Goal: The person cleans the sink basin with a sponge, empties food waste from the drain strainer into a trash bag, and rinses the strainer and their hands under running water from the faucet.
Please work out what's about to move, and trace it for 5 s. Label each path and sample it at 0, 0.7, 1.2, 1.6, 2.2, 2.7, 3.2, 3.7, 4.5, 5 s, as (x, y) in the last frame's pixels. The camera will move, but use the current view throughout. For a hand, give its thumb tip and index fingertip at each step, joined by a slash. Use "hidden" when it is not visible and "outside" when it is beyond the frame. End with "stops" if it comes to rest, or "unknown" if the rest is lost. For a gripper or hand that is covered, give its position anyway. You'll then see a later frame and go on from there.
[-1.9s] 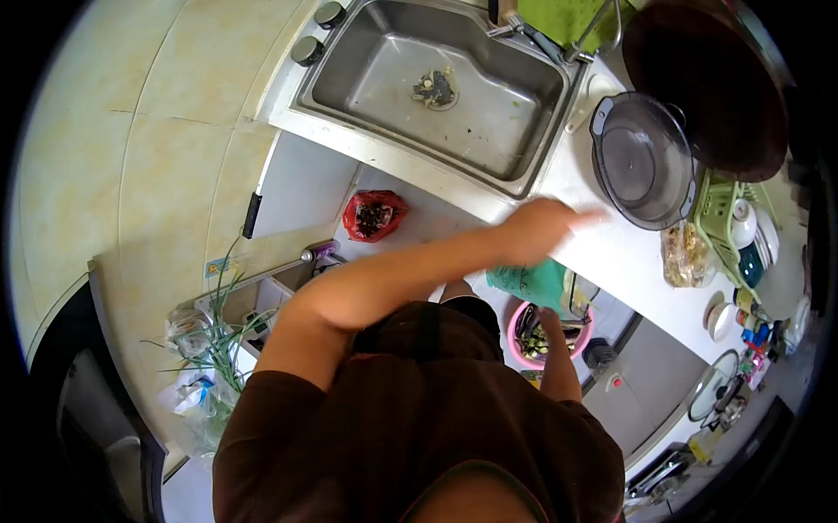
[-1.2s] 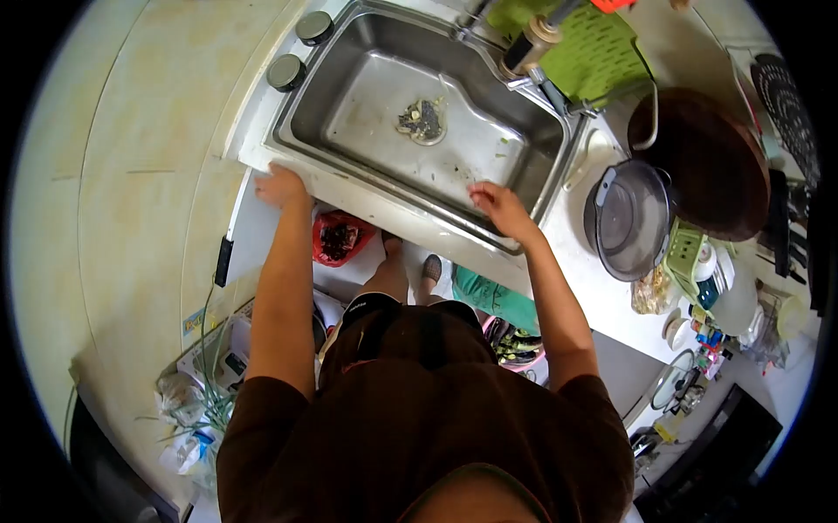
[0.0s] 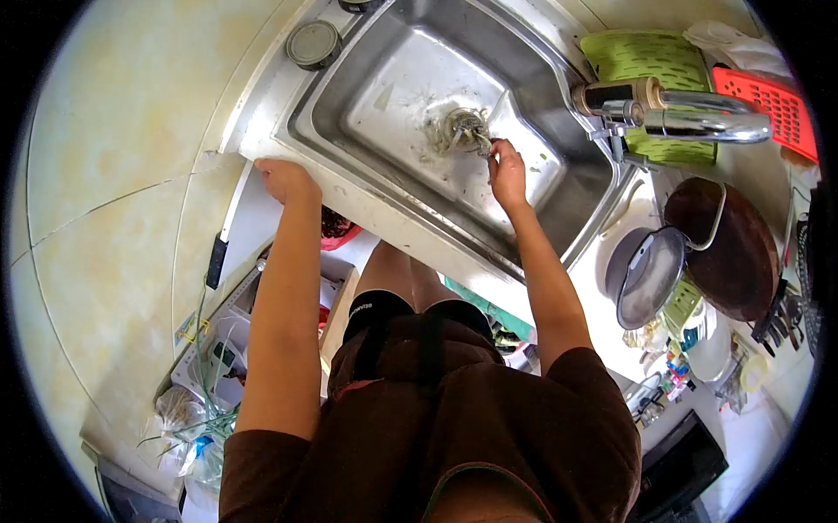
steel wool scrubber: (477, 136) (479, 169) (485, 168) (515, 32) (432, 1) (394, 2) (349, 7) stops
right hand: (495, 156)/(498, 147) (487, 180)/(497, 136) (498, 169)/(499, 137) (512, 29)/(520, 28) outside outside (367, 10)/outside (476, 129)/(500, 117) (403, 165)/(398, 159) (414, 78)/(422, 66)

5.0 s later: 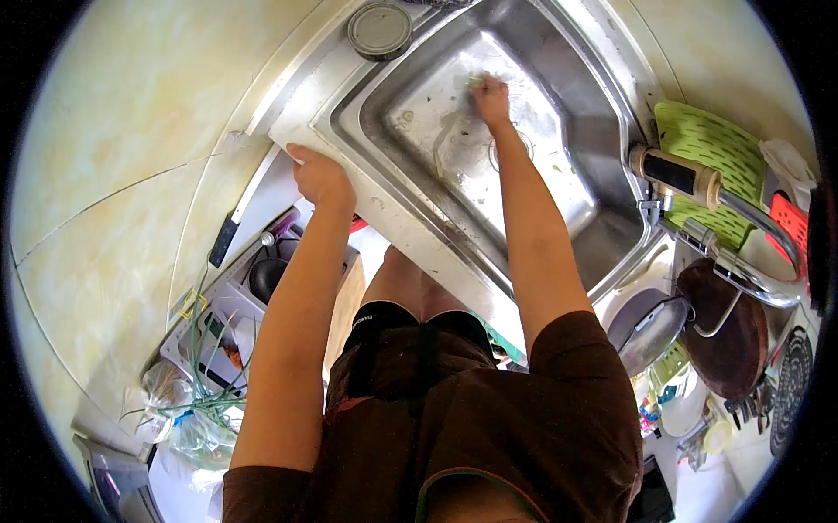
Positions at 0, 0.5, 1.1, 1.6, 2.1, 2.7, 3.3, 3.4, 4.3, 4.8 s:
right hand: (471, 86)/(481, 74) (408, 150)/(411, 148) (448, 184)/(446, 176) (557, 185)/(555, 175) (501, 203)/(504, 199) (444, 178)/(440, 173) (532, 157)/(532, 138) (516, 157)/(513, 138) (522, 195)/(536, 181) (446, 187)/(443, 175)

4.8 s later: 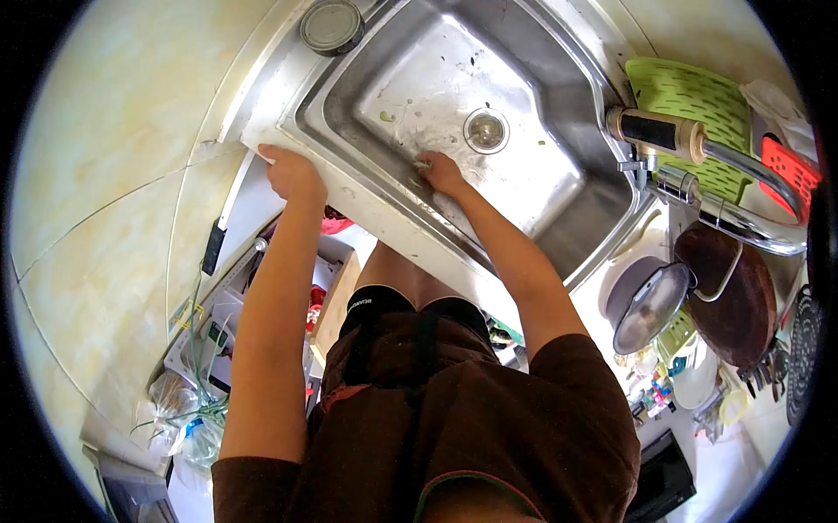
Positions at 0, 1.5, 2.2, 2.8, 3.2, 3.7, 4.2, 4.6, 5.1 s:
handful of vegetable scraps: hidden hidden (480, 128) (480, 131) (495, 132) (507, 141) (489, 178) (345, 286) (319, 230)
left hand: (262, 147)/(284, 167) (261, 146)/(281, 163) (262, 146)/(283, 164) (261, 146)/(283, 161) (262, 145)/(282, 164) (261, 146)/(283, 158) (261, 147)/(285, 156) (259, 176)/(286, 164) (287, 267)/(299, 261)
right hand: (423, 172)/(419, 161) (470, 187)/(465, 184) (485, 141)/(486, 122) (485, 135)/(477, 128) (497, 133)/(496, 126) (513, 142)/(511, 136) (497, 180)/(490, 172) (362, 294)/(346, 289) (322, 238)/(313, 231)

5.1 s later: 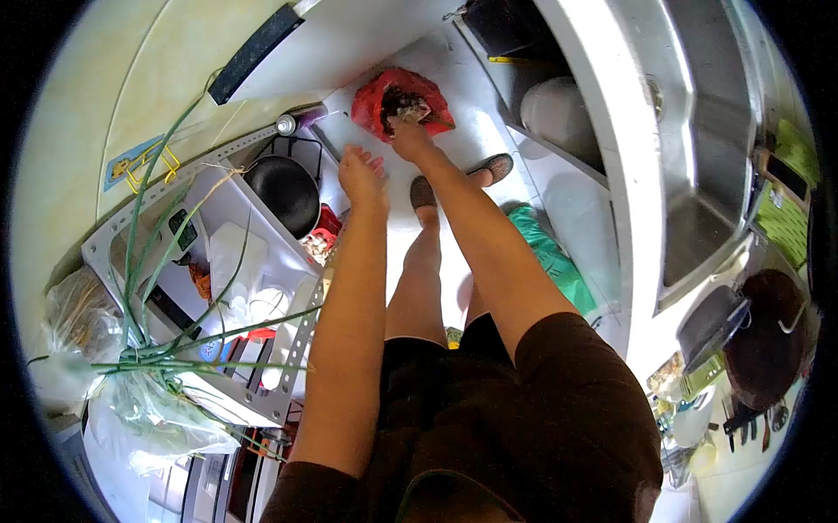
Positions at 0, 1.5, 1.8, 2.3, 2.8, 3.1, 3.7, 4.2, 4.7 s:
left hand: (344, 146)/(362, 146) (380, 182)/(388, 184) (388, 187)/(397, 189) (460, 44)/(469, 53) outside outside outside outside (675, 158)/(688, 113)
right hand: (398, 131)/(389, 117) (382, 147)/(383, 122) (397, 145)/(383, 134) (755, 150)/(765, 141) (634, 132)/(658, 121) (655, 118)/(673, 104) (606, 12)/outside (662, 202)/(682, 161) (658, 274)/(675, 267)

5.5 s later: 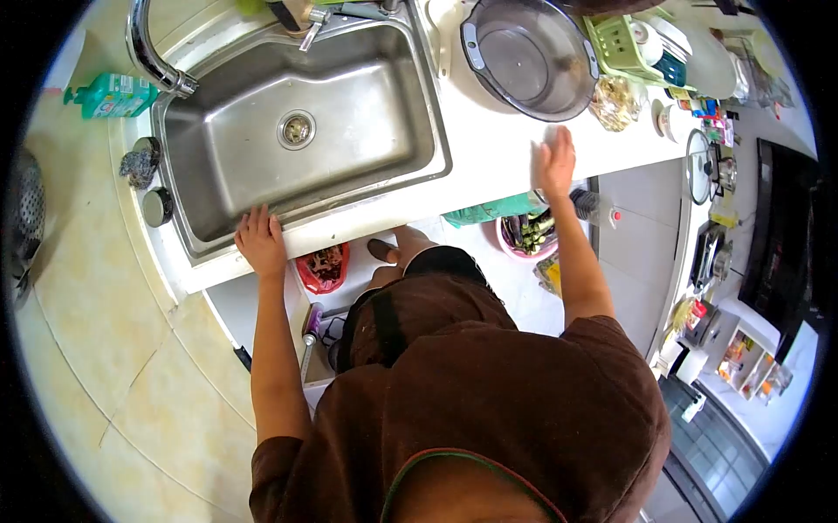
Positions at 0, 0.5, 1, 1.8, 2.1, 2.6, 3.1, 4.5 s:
round metal drain strainer: (296, 129) (296, 129) (296, 129) (296, 129) (293, 130) (295, 129) (270, 141) (331, 262)
left hand: (274, 219)/(263, 207) (269, 220)/(261, 208) (266, 223)/(254, 209) (235, 232)/(223, 229) (235, 232)/(224, 231) (234, 232)/(224, 232) (232, 234)/(221, 234) (338, 309)/(341, 303)
right hand: (543, 144)/(561, 127) (338, 207)/(333, 174) (300, 201)/(301, 191) (304, 143)/(297, 136) (301, 145)/(299, 139) (299, 146)/(296, 132) (283, 147)/(278, 147) (336, 267)/(337, 269)

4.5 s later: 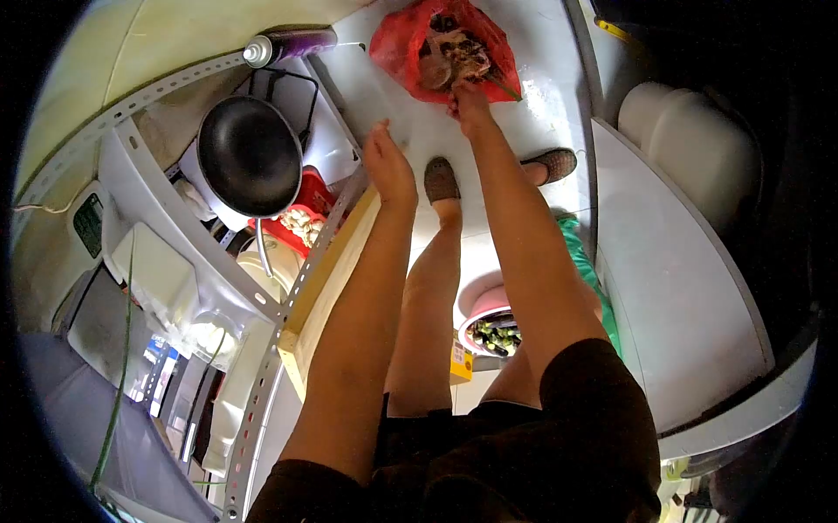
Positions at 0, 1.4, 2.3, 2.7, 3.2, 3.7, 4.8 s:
round metal drain strainer: (465, 73) (482, 160) (442, 137) (438, 129) (452, 131) (446, 126) (446, 122)
left hand: (378, 125)/(385, 119) (427, 159)/(464, 140) (392, 120)/(430, 101) (396, 115)/(429, 98) (420, 112)/(449, 94) (405, 106)/(440, 95) (417, 100)/(442, 91)
right hand: (455, 85)/(453, 88) (521, 215)/(520, 192) (477, 143)/(468, 116) (478, 158)/(460, 132) (455, 153)/(456, 138) (461, 165)/(435, 148) (482, 148)/(479, 133)

